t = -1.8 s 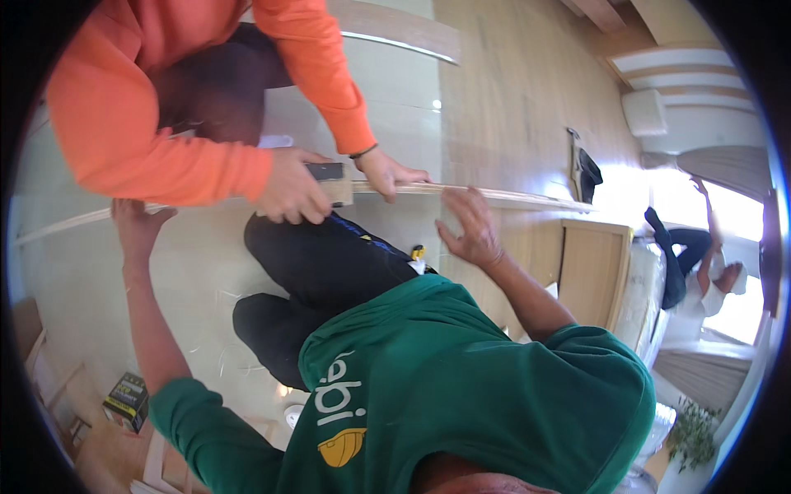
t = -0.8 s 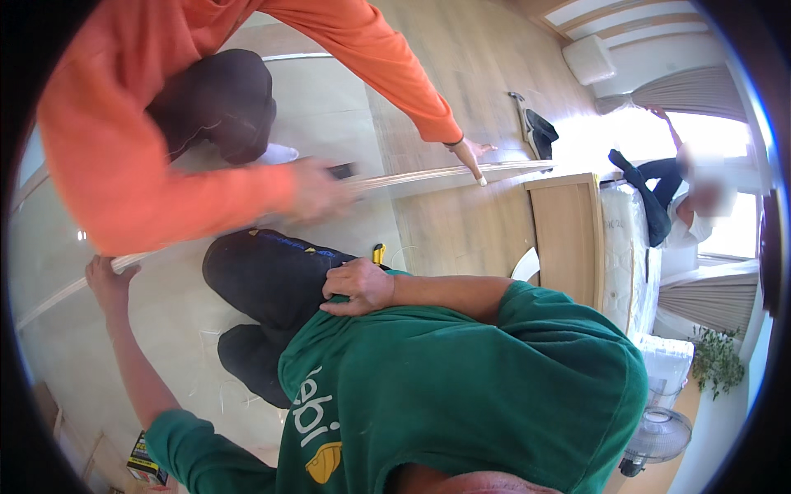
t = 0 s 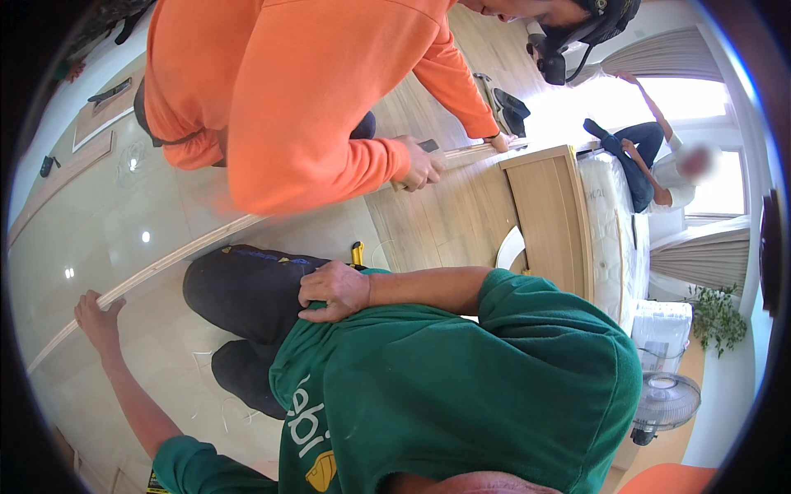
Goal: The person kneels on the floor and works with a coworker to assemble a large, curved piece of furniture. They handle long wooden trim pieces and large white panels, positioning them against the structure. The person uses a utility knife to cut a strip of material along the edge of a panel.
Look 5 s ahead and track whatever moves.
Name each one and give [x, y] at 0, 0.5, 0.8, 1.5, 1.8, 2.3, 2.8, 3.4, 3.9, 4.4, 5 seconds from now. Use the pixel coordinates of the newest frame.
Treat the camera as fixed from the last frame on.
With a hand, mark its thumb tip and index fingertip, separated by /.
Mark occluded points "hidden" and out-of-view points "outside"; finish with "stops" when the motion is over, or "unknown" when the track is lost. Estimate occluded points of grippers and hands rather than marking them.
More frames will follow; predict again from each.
long white-faced plywood panel: [247, 224] [270, 212] [245, 221] [264, 211] [249, 221] [253, 220] [239, 226] [254, 225] [226, 239] [258, 219] [260, 225]
right hand: [307, 316]/[312, 303] [307, 316]/[312, 303] [306, 315]/[311, 303] [307, 311]/[313, 300] [308, 311]/[314, 300] [308, 310]/[314, 299] [273, 220]/[275, 199] [184, 269]/[156, 267] [320, 213]/[313, 185] [288, 224]/[304, 203] [288, 227]/[301, 205]

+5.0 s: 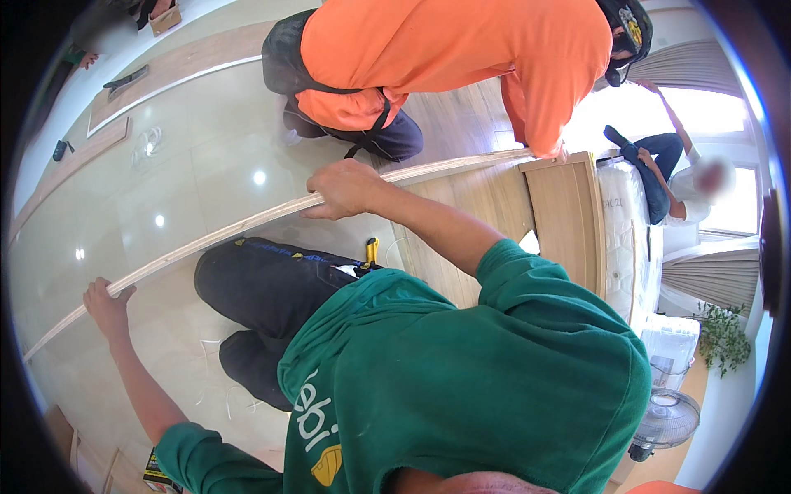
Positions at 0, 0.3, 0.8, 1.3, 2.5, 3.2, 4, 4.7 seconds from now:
long white-faced plywood panel: [279, 212] [278, 212] [280, 209] [278, 211] [279, 211] [278, 211] [267, 213] [39, 328]

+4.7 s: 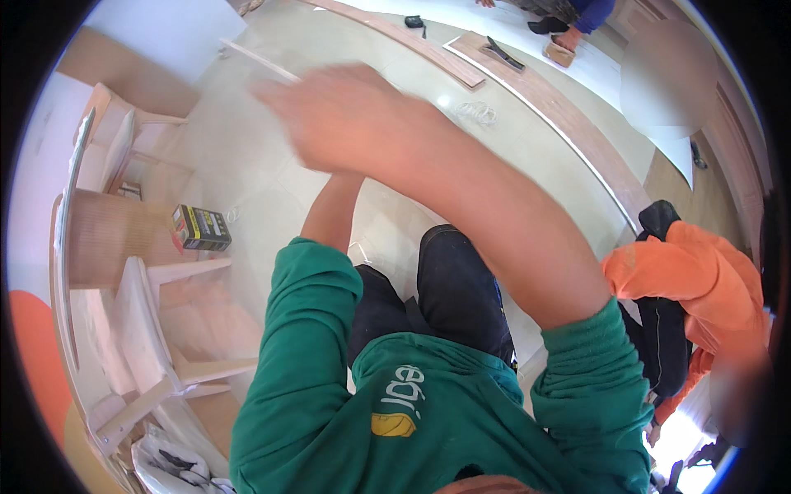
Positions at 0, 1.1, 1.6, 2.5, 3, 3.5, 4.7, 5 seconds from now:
long white-faced plywood panel: [279, 74] [509, 288] [508, 290] [440, 225] [436, 213] [424, 208] stops
left hand: [390, 155]/[386, 132] [417, 215]/[413, 182] [427, 220]/[425, 190] [356, 212]/[338, 188] [252, 90]/[227, 83] [387, 299]/[374, 286] stops
right hand: [307, 125]/[275, 102] [445, 250]/[467, 238] [450, 247]/[467, 239] [473, 251]/[486, 244] [484, 249]/[499, 242] stops

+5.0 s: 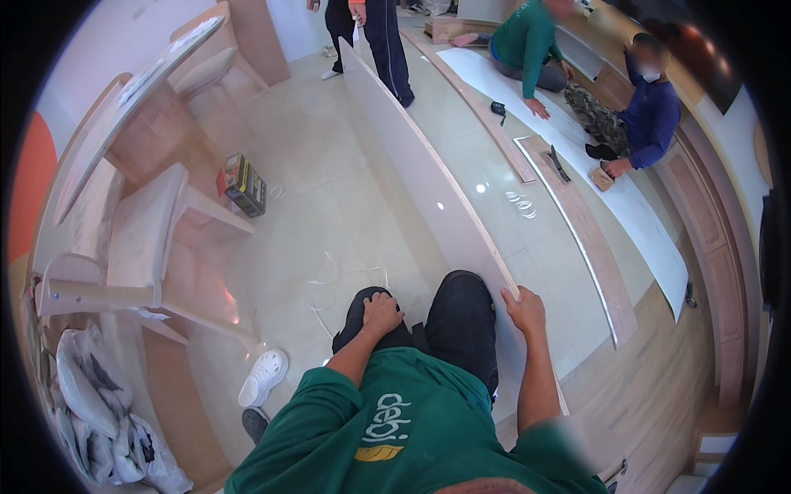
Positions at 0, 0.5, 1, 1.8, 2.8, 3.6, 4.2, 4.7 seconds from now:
left hand: [403, 314]/[393, 306] [403, 314]/[392, 304] [402, 314]/[392, 306] [370, 114]/[359, 93] [362, 109]/[342, 77] [392, 310]/[379, 298] stops

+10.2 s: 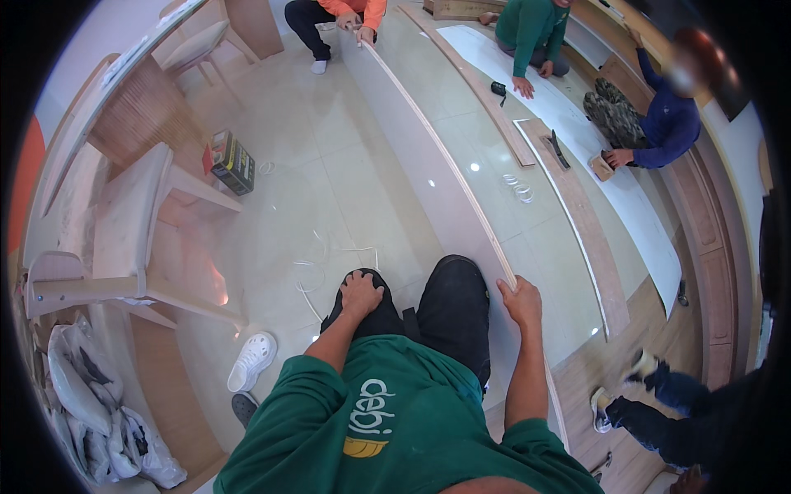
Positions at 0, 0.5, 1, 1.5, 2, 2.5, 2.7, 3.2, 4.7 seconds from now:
long white-faced plywood panel: [468, 232] [469, 233] [469, 232] [471, 232] [470, 232] [463, 236] [468, 227] [472, 257] [409, 138]
left hand: [381, 289]/[369, 279] [382, 291]/[370, 277] [382, 291]/[370, 278] [385, 289]/[373, 275] [366, 90]/[348, 69] [359, 90]/[327, 63] [377, 215]/[363, 184] [390, 343]/[370, 309] [245, 168]/[239, 176]
right hand: [500, 282]/[512, 283] [500, 282]/[511, 284] [501, 282]/[511, 284] [502, 281]/[514, 282] [506, 280]/[517, 284] [502, 283]/[516, 284] [507, 278]/[517, 281] [501, 298]/[509, 297] [417, 148]/[428, 150]

